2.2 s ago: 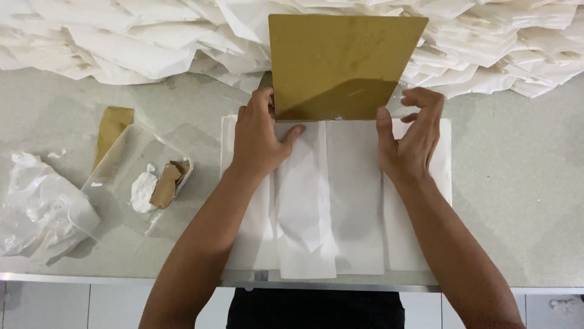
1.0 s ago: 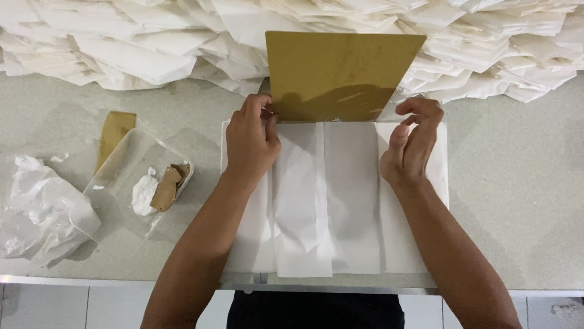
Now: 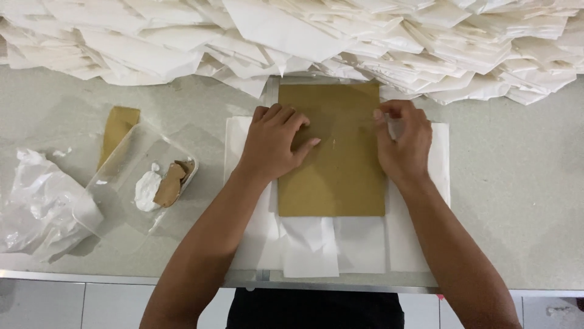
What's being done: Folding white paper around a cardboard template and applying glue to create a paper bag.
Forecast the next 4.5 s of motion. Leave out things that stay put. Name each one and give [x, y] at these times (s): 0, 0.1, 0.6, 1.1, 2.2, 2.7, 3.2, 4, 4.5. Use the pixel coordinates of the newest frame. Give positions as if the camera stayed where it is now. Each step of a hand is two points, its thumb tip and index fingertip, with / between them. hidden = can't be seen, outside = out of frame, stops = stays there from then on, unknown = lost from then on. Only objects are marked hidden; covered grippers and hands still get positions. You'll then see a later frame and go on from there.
brown cardboard template: [330, 151] [332, 150] [352, 177] [282, 153] [343, 225] [344, 219] [343, 245] [326, 235] [326, 235]
folded white paper bag: [333, 245] [333, 245] [377, 295] [331, 261] [359, 132] [343, 123] [337, 145] [332, 126] [356, 145]
left hand: [313, 140]/[306, 126] [315, 138]/[308, 123] [251, 106]/[266, 112] [245, 104]/[289, 104] [311, 158]/[307, 157] [302, 135]/[288, 150] [283, 82]/[283, 89] [339, 159]/[339, 151] [363, 114]/[357, 111]
right hand: [379, 113]/[381, 109] [380, 111]/[389, 107] [384, 126]/[386, 101] [317, 114]/[320, 100] [266, 270]/[273, 249] [269, 225]/[291, 221] [273, 259]/[291, 253] [340, 172]/[358, 186] [331, 180]/[356, 198]

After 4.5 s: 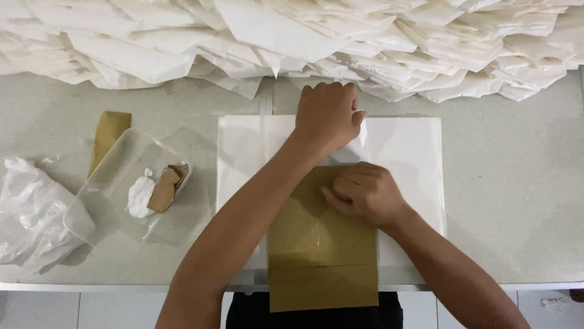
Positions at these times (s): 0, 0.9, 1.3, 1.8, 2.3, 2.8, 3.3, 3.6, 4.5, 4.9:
folded white paper bag: [351, 146] [352, 122] [322, 132] stops
left hand: [357, 114]/[351, 111] [340, 155]/[350, 141] [349, 187]/[369, 168] [356, 185]/[367, 167] [354, 186]/[366, 168] [354, 179]/[356, 141] [355, 151]/[366, 123] [359, 145]/[368, 114] [336, 153]/[339, 122] [342, 162]/[329, 132]
right hand: [326, 182]/[352, 199] [364, 171]/[371, 179] [385, 154]/[379, 154] [390, 150]/[371, 146] [387, 130]/[364, 115] [384, 139]/[376, 132] [379, 163]/[378, 166] [376, 168]/[369, 144] [256, 183]/[243, 160] [180, 191]/[186, 191]

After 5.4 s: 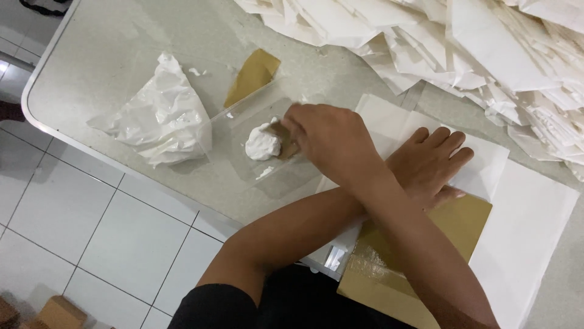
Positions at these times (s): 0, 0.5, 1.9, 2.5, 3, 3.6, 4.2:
cardboard scrap glue spreader: [281, 133] [401, 120] [541, 176] [519, 165] [512, 164] [538, 151] [567, 126]
left hand: [458, 190]/[464, 157] [451, 172]/[449, 154] [446, 190]/[458, 181] [443, 188]/[451, 181] [445, 180]/[452, 171] [452, 162]/[458, 153] [456, 161]/[460, 146]
right hand: [289, 126]/[296, 131] [390, 129]/[404, 114] [528, 174]/[546, 186] [521, 166]/[516, 166] [511, 166]/[511, 167] [546, 156]/[551, 159] [565, 132]/outside

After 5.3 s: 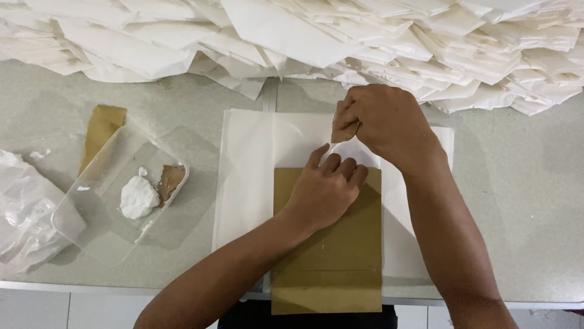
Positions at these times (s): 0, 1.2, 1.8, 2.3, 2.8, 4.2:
cardboard scrap glue spreader: [344, 128] [336, 118] [333, 117] [345, 106] [337, 116] [145, 213]
left hand: [356, 176]/[356, 173] [354, 177]/[354, 176] [355, 178]/[355, 176] [353, 178]/[355, 177] [355, 179]/[357, 176] [344, 158]/[345, 152]
right hand: [362, 121]/[343, 123] [351, 118]/[336, 132] [349, 113]/[332, 131] [365, 111]/[349, 124] [350, 119]/[335, 132] [140, 230]/[151, 237]

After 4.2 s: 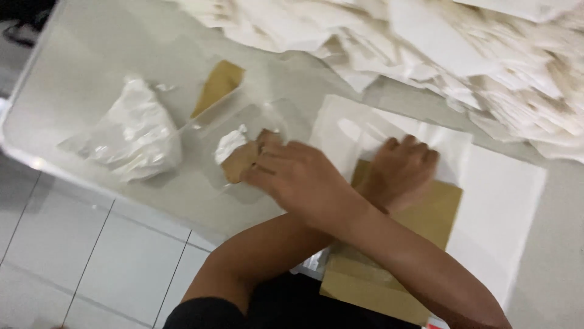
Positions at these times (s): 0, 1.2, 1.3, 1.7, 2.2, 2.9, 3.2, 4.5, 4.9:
left hand: [421, 170]/[424, 164] [394, 135]/[410, 105] [394, 135]/[409, 106] [395, 135]/[407, 106] [396, 135]/[407, 107] [395, 135]/[406, 108] [399, 134]/[409, 107] [404, 133]/[400, 121] [404, 127]/[385, 139]
right hand: [252, 171]/[257, 180] [414, 153]/[415, 139] [419, 145]/[420, 130] [406, 183]/[413, 171] [428, 145]/[432, 129] [421, 159]/[417, 142] [419, 144]/[426, 143] [450, 153]/[445, 164] [419, 160]/[434, 158]

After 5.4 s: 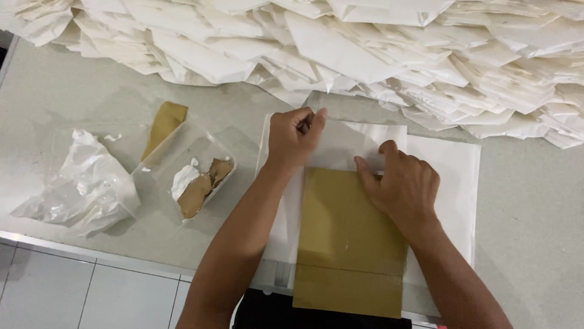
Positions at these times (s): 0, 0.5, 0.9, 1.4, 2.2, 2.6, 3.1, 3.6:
brown cardboard template: [352, 242] [355, 236] [358, 226] [352, 242] [386, 216] [389, 211] [376, 192] [353, 168]
folded white paper bag: [354, 146] [356, 141] [362, 132] [363, 134] [300, 202] [316, 296] [350, 302] [335, 269]
left hand: [322, 113]/[316, 137] [311, 105]/[311, 113] [314, 112]/[319, 113] [295, 101]/[299, 100] [335, 121]/[339, 139] [344, 139]/[339, 162] [348, 160]/[331, 150] [319, 121]/[337, 110]
right hand: [360, 162]/[384, 158] [375, 154]/[397, 180] [384, 148]/[405, 147] [367, 171]/[418, 121] [326, 108]/[316, 82] [280, 260]/[260, 232] [293, 298]/[284, 274] [425, 135]/[419, 125]

